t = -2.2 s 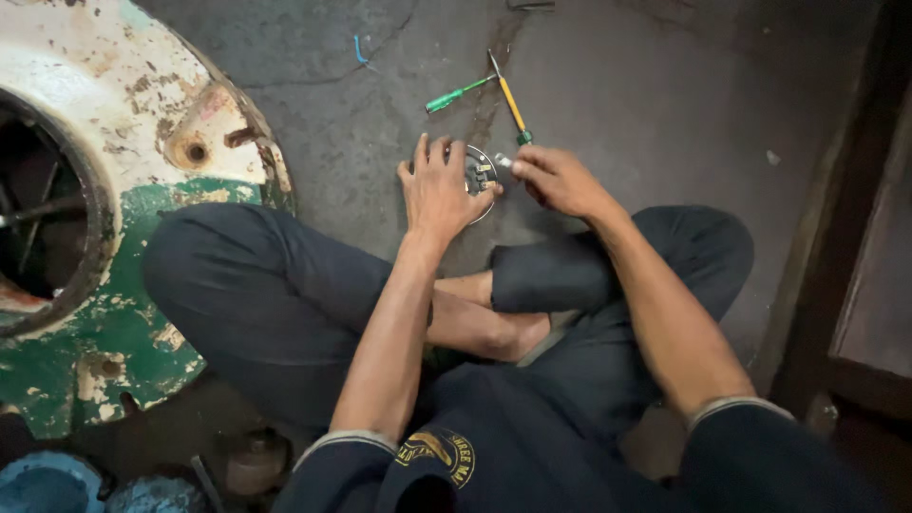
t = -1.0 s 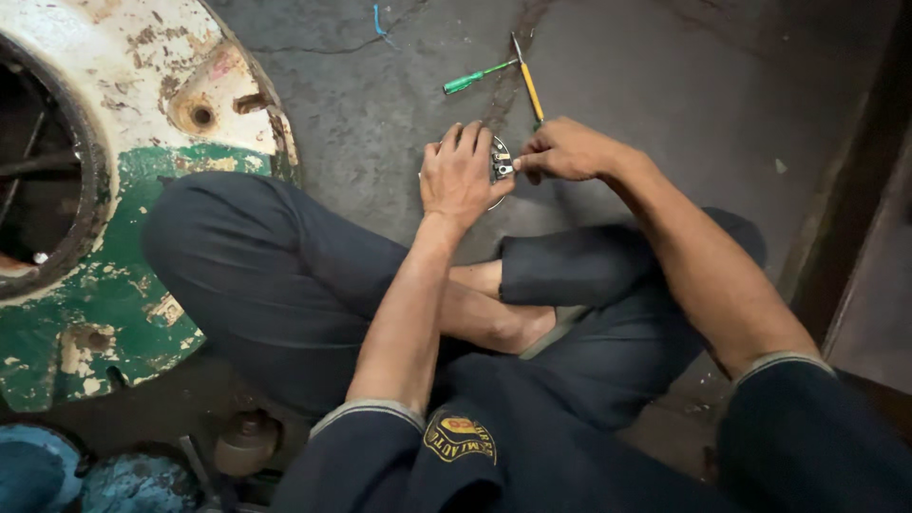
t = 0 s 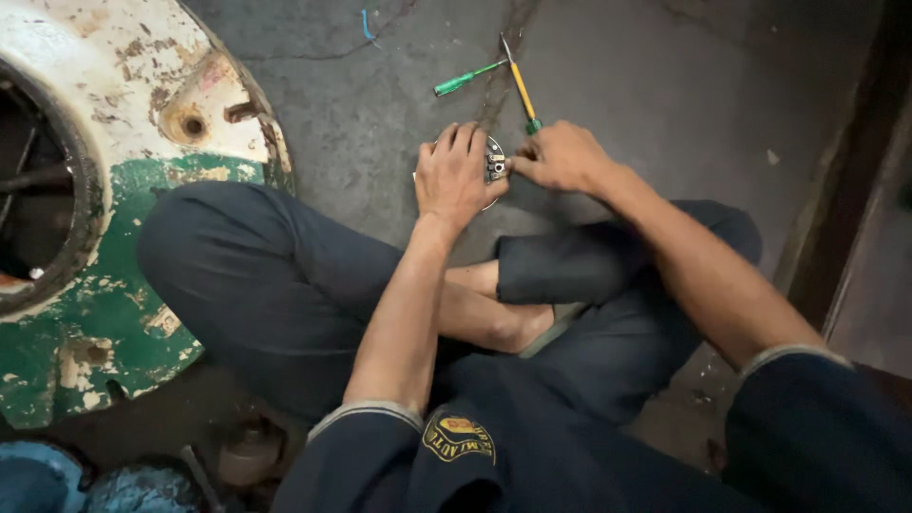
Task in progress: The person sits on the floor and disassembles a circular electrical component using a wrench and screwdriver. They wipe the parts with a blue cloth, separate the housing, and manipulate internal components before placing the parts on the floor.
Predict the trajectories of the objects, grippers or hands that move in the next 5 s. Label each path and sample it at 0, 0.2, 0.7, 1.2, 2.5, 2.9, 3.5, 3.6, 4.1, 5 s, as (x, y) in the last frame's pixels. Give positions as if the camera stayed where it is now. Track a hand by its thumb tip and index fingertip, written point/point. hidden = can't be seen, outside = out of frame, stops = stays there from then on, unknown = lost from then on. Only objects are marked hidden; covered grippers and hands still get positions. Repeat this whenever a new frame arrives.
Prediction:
round chrome disc horn with grille and bracket: (490, 165) (491, 165) (489, 166) (491, 155) (492, 139) (486, 157) (491, 150) (495, 154) (459, 147) (506, 153)
small silver wrench: (512, 162) (509, 161) (502, 171) (517, 154) (504, 144) hidden hidden hidden hidden (517, 167)
left hand: (507, 173)/(482, 131) (508, 169)/(484, 130) (502, 182)/(481, 130) (510, 165)/(484, 129) (510, 155)/(483, 111) (500, 159)/(484, 122) (496, 145)/(487, 112) (497, 148)/(490, 116) (489, 158)/(461, 118) (522, 172)/(499, 115)
right hand: (513, 164)/(528, 161) (512, 165)/(523, 157) (507, 171)/(518, 164) (517, 159)/(533, 173) (477, 144)/(493, 150) unknown

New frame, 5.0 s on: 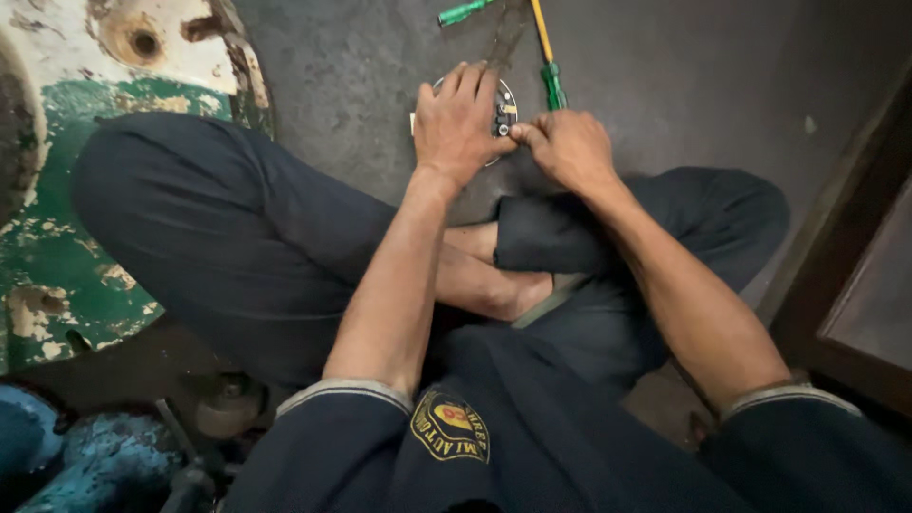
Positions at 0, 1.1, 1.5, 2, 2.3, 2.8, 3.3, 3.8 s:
round chrome disc horn with grille and bracket: (499, 114) (499, 106) (501, 115) (491, 115) (481, 112) (472, 124) (482, 115) (464, 126)
small silver wrench: (510, 131) (520, 126) (581, 82) (613, 92) (632, 89) (627, 87) (599, 93) (551, 69)
left hand: (515, 138)/(493, 67) (514, 133)/(500, 59) (516, 132)/(497, 70) (495, 141)/(476, 78) (487, 143)/(467, 96) (496, 143)/(483, 130) (493, 142)/(481, 131) (479, 183)/(463, 158)
right hand: (516, 130)/(528, 134) (518, 121)/(530, 133) (563, 80)/(576, 104) (576, 80)/(567, 106) (588, 57)/(568, 95) (601, 41)/(576, 83) (573, 72)/(564, 82) (543, 66)/(539, 72)

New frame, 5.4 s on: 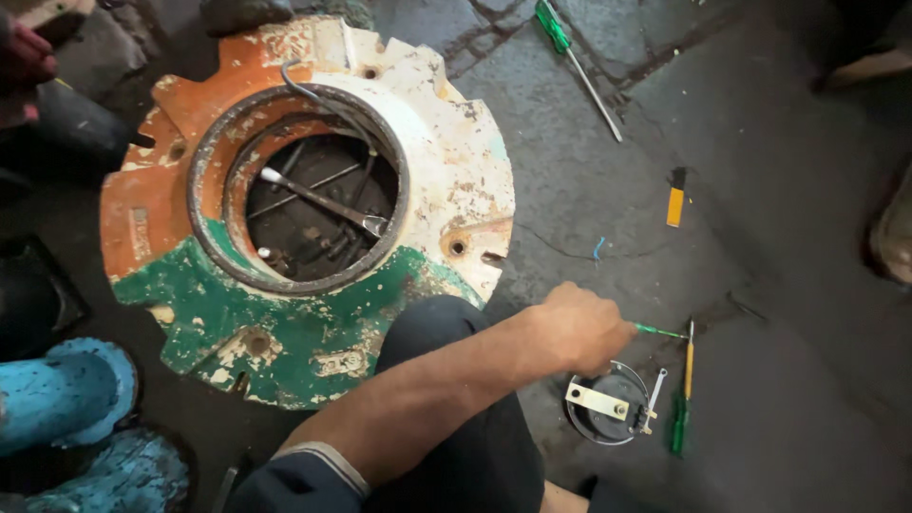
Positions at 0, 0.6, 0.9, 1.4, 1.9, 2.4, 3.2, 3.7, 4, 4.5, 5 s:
round chrome disc horn with grille and bracket: (608, 403) (608, 403) (608, 403) (608, 403) (608, 403) (608, 403) (608, 403) (616, 378) (662, 374) (667, 391) (645, 383)
blue cloth: hidden hidden hidden (742, 216) (479, 49) outside (740, 419) (750, 436) (774, 436) (717, 411) (681, 366)
left hand: (601, 368)/(611, 344) (604, 351)/(612, 321) (613, 334)/(625, 303) (652, 287)/(671, 232) (612, 231)/(624, 218) (387, 44)/(372, 20) (736, 458)/(766, 423) (605, 427)/(646, 364) (666, 396)/(658, 355) (628, 345)/(668, 333) (608, 347)/(642, 337)

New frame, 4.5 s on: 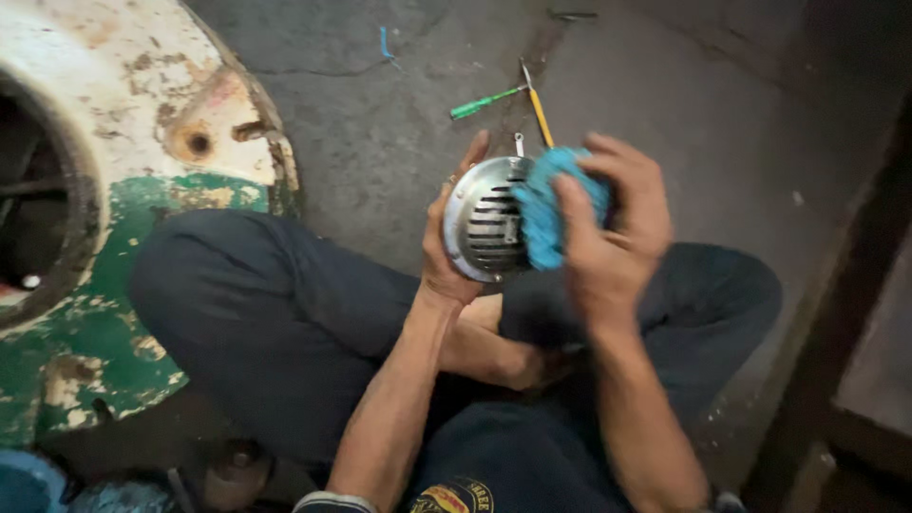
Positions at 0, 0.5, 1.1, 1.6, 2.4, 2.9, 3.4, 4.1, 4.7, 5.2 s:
round chrome disc horn with grille and bracket: (489, 218) (479, 212) (473, 195) (493, 196) (496, 200) (483, 191) (495, 209) (521, 223) (533, 233) (523, 223)
blue cloth: (553, 204) (500, 175) (475, 205) (476, 267) (564, 252) (548, 264) (607, 188) (650, 195) (632, 224) (602, 263)
left hand: (441, 183)/(488, 133) (436, 189)/(473, 151) (441, 172)/(470, 128) (432, 179)/(467, 136) (440, 172)/(484, 136) (422, 174)/(465, 146) (437, 176)/(486, 142) (467, 179)/(521, 148) (494, 184)/(536, 154) (513, 194)/(528, 155)
right hand: (554, 193)/(574, 173) (507, 216)/(499, 185) (482, 229)/(487, 178) (477, 295)/(462, 244) (557, 255)/(556, 222) (516, 280)/(516, 240) (558, 214)/(545, 175) (585, 229)/(563, 183) (580, 216)/(573, 180) (559, 243)/(552, 203)

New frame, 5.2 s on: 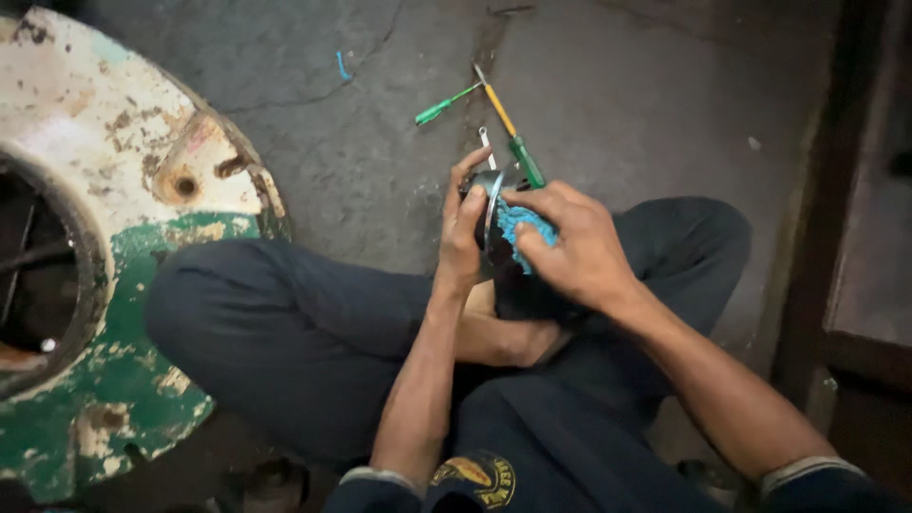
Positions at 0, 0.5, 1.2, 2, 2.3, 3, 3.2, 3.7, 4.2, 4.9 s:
round chrome disc horn with grille and bracket: (489, 217) (522, 232) (536, 314) (536, 339) (548, 345) (359, 106) (300, 78) (263, 75) stops
blue cloth: (523, 232) (579, 214) (575, 337) (591, 316) (588, 294) (608, 124) (697, 144) stops
black snail horn with metal back: hidden (499, 46) (499, 46) (499, 46) (499, 46) (499, 46) (499, 46) (499, 46) (474, 16) (452, 136)
left hand: (479, 193)/(488, 156) (540, 235)/(511, 183) (557, 342)/(541, 278) (527, 376)/(547, 302) (524, 362)/(575, 324) (373, 142)/(350, 57) (339, 97)/(279, 20) (447, 70)/outside (521, 52)/outside (408, 99)/(457, 89)
right hand: (527, 230)/(515, 195) (585, 209)/(583, 182) (565, 334)/(559, 313) (595, 309)/(587, 294) (597, 287)/(587, 269) (612, 132)/(605, 108) (607, 127)/(607, 99) (616, 91)/(621, 70) (596, 96)/(597, 80) (464, 148)/(493, 117)

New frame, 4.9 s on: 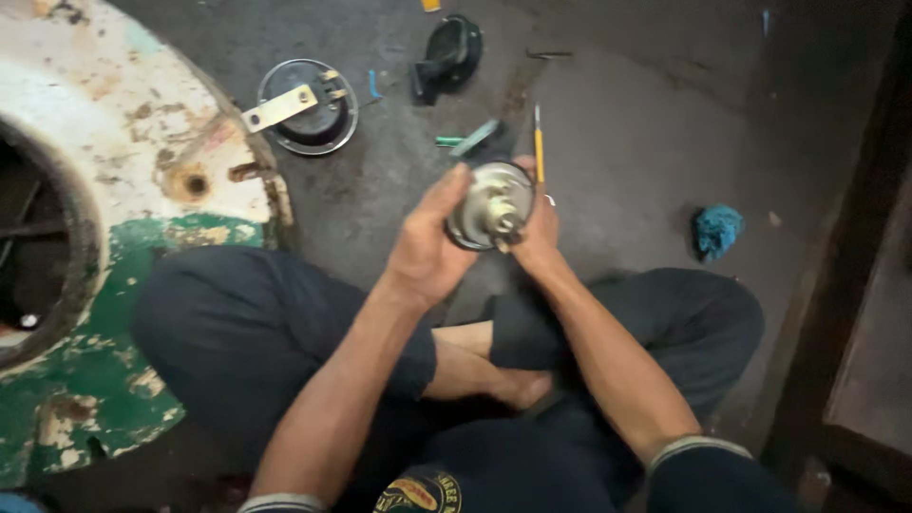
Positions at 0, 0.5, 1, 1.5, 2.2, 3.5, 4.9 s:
small silver wrench: hidden hidden (532, 197) (513, 209) (524, 212) (542, 195) (574, 192)
black snail horn with metal back: (489, 197) (480, 196) (470, 202) (466, 206) (480, 207) (486, 207) (517, 210)
left hand: (455, 164)/(503, 160) (431, 156)/(485, 142) (445, 151)/(495, 157) (453, 154)/(502, 161) (480, 165)/(511, 171) (492, 182)/(518, 176) (554, 231)/(539, 184)
right hand: (496, 202)/(528, 175) (513, 204)/(529, 186) (561, 198)/(539, 198) (537, 213)/(526, 221) (537, 213)/(528, 209) (564, 194)/(569, 187) (616, 172)/(602, 167)

